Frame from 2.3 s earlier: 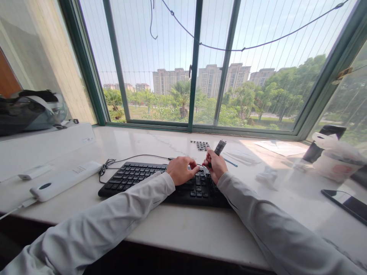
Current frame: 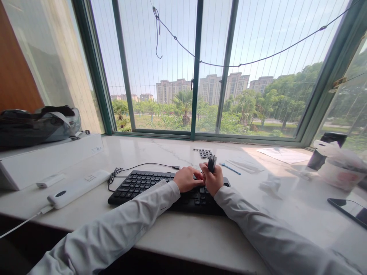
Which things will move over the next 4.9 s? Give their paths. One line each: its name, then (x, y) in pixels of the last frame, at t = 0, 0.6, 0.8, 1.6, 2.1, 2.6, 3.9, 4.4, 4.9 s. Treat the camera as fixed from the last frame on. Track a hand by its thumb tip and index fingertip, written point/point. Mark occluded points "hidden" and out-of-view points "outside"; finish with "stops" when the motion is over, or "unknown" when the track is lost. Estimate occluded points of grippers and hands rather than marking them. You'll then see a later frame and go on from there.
black handheld prying tool: (212, 164) (209, 170) (208, 171) (209, 171) (207, 173) (207, 173) (207, 175) (207, 173) (207, 171)
left hand: (205, 182)/(203, 182) (200, 165)/(199, 163) (201, 165)/(200, 163) (202, 168)/(200, 163) (202, 169)/(201, 164) (200, 171)/(200, 163) (198, 172)/(201, 165) (199, 170)/(201, 166) (196, 165)/(196, 161)
right hand: (201, 164)/(206, 176) (207, 170)/(204, 164) (206, 169)/(203, 163) (206, 167)/(202, 162) (204, 169)/(202, 164) (206, 170)/(201, 166) (206, 172)/(201, 169) (207, 171)/(201, 167) (208, 170)/(204, 166)

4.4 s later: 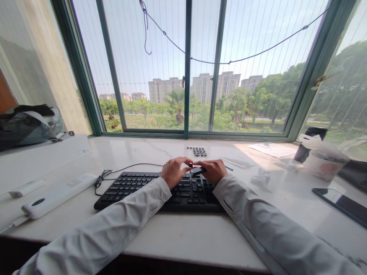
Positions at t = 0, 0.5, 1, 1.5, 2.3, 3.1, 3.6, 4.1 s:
black handheld prying tool: (200, 170) (200, 168) (200, 168) (198, 168) (198, 160) stops
small black keycap: (190, 165) (187, 159) (188, 163) (186, 163) (181, 156) hidden hidden hidden
left hand: (192, 168)/(193, 163) (188, 163)/(189, 159) (190, 166)/(188, 162) (187, 166)/(188, 162) (182, 159)/(182, 155) (190, 151)/(190, 149) stops
right hand: (199, 168)/(194, 164) (201, 167)/(197, 164) (200, 168)/(197, 165) (201, 168)/(198, 166) (203, 163)/(204, 162) (204, 165)/(205, 164) stops

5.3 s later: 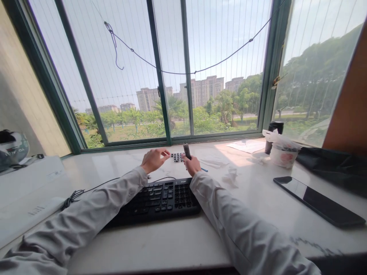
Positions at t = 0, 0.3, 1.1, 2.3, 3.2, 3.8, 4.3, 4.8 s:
black handheld prying tool: (188, 153) (185, 154) (178, 159) (179, 160) (182, 163) (178, 163) (175, 164) (173, 164)
left hand: (171, 155)/(169, 155) (172, 173)/(169, 168) (166, 170)/(165, 170) (170, 179)/(169, 181) (170, 181)/(169, 185) (167, 178)/(160, 187) (165, 176)/(157, 186) (166, 181)/(161, 191)
right hand: (181, 153)/(183, 160) (180, 148)/(178, 157) (178, 151)/(174, 159) (174, 153)/(175, 157) (177, 154)/(178, 165) (169, 159)/(173, 170) (166, 160)/(172, 170) unknown

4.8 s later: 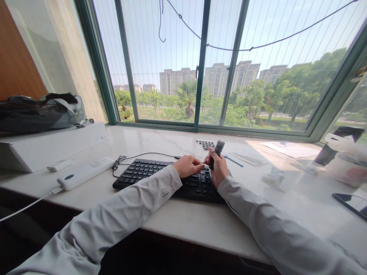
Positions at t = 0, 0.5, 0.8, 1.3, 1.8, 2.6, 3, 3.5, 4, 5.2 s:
black handheld prying tool: (217, 152) (215, 152) (215, 151) (214, 150) (213, 153) (209, 157) (214, 154) (224, 150) (221, 150) (219, 151)
left hand: (206, 166)/(198, 175) (207, 176)/(205, 175) (209, 178)/(206, 174) (207, 176)/(207, 174) (207, 177)/(205, 174) (207, 176)/(203, 175) (206, 176)/(205, 174) stops

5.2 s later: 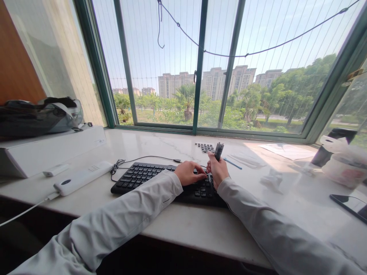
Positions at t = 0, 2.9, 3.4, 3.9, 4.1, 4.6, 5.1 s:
black handheld prying tool: (218, 154) (219, 159) (218, 161) (229, 151) (215, 160) (212, 165) (211, 165)
left hand: (207, 177)/(205, 176) (209, 182)/(206, 177) (209, 182)/(206, 177) (205, 167)/(203, 165) (203, 162)/(201, 159) stops
right hand: (207, 152)/(210, 159) (206, 157)/(213, 170) (205, 158)/(212, 172) (216, 148)/(223, 160) (212, 162)/(211, 159) (211, 165)/(206, 159) (209, 164)/(205, 159)

